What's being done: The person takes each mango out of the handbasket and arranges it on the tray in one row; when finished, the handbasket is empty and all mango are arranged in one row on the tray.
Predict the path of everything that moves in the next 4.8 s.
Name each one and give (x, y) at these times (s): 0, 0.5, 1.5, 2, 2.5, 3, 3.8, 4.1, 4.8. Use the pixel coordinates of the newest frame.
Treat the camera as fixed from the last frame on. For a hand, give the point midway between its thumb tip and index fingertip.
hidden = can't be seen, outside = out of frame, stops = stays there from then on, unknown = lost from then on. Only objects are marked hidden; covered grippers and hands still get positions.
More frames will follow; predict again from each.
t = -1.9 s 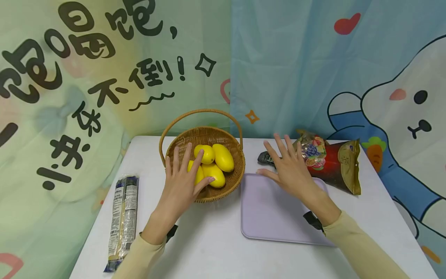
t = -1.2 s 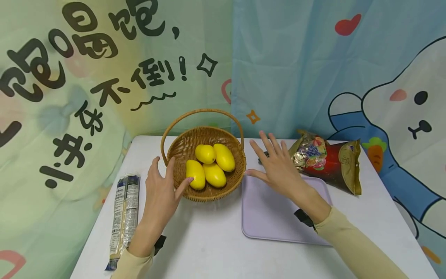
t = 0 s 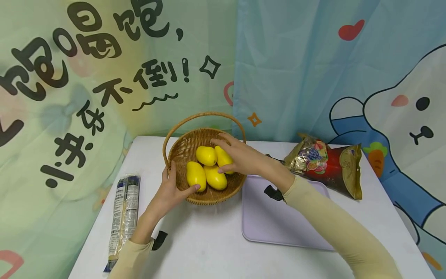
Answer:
yellow mango: (206, 156) (206, 156) (203, 158) (213, 155) (250, 151) (268, 161) (260, 189) (257, 191) (257, 193)
right hand: (220, 154) (210, 154) (206, 159) (215, 158) (251, 156) (272, 162) (262, 190) (260, 195) (270, 174)

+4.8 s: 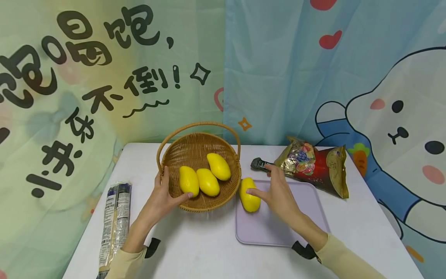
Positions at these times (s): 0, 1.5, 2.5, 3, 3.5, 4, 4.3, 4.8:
yellow mango: (219, 167) (218, 166) (215, 167) (214, 168) (214, 168) (221, 166) (236, 168) (270, 166)
right hand: (261, 176) (219, 160) (220, 166) (217, 166) (216, 166) (222, 165) (236, 166) (269, 163)

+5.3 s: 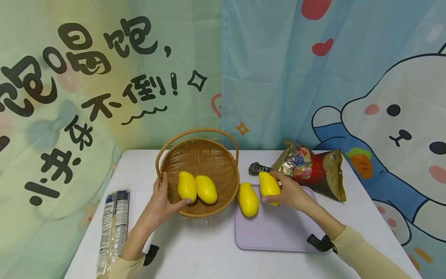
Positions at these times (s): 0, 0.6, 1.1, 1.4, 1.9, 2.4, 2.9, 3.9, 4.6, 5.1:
yellow mango: (270, 188) (268, 195) (267, 196) (267, 196) (267, 196) (267, 197) (263, 191) stops
right hand: (270, 183) (268, 190) (267, 192) (267, 192) (268, 192) (273, 183) (268, 160) (210, 170) (206, 179) (207, 186)

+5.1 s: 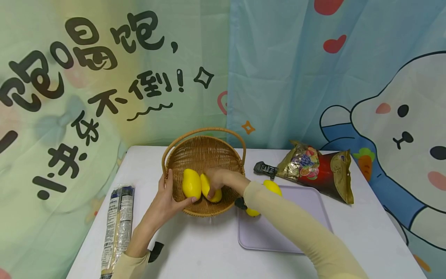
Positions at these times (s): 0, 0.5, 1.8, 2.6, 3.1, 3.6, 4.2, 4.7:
yellow mango: (210, 188) (210, 188) (224, 177) (255, 179) (288, 180) (299, 198) (296, 203) (296, 203)
right hand: (211, 185) (211, 185) (224, 172) (255, 175) (286, 175) (297, 191) (295, 196) (295, 196)

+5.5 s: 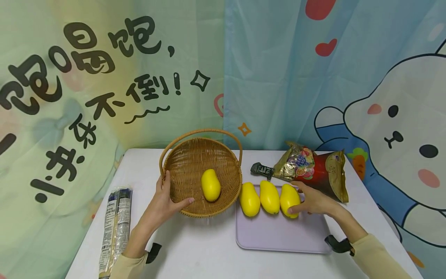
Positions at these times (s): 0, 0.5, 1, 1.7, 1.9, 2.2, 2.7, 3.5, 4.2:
right hand: (292, 195) (291, 174) (259, 165) (213, 169) (210, 170) (209, 174) (212, 183) stops

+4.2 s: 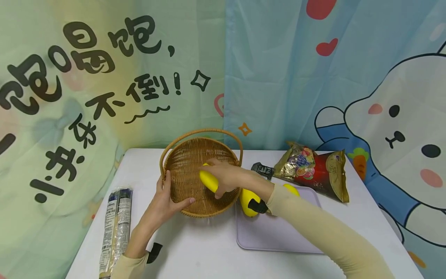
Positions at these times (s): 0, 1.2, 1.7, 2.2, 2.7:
yellow mango: (210, 179) (298, 166) (312, 188) (311, 197) (312, 201)
right hand: (213, 181) (294, 167) (308, 186) (308, 195) (310, 199)

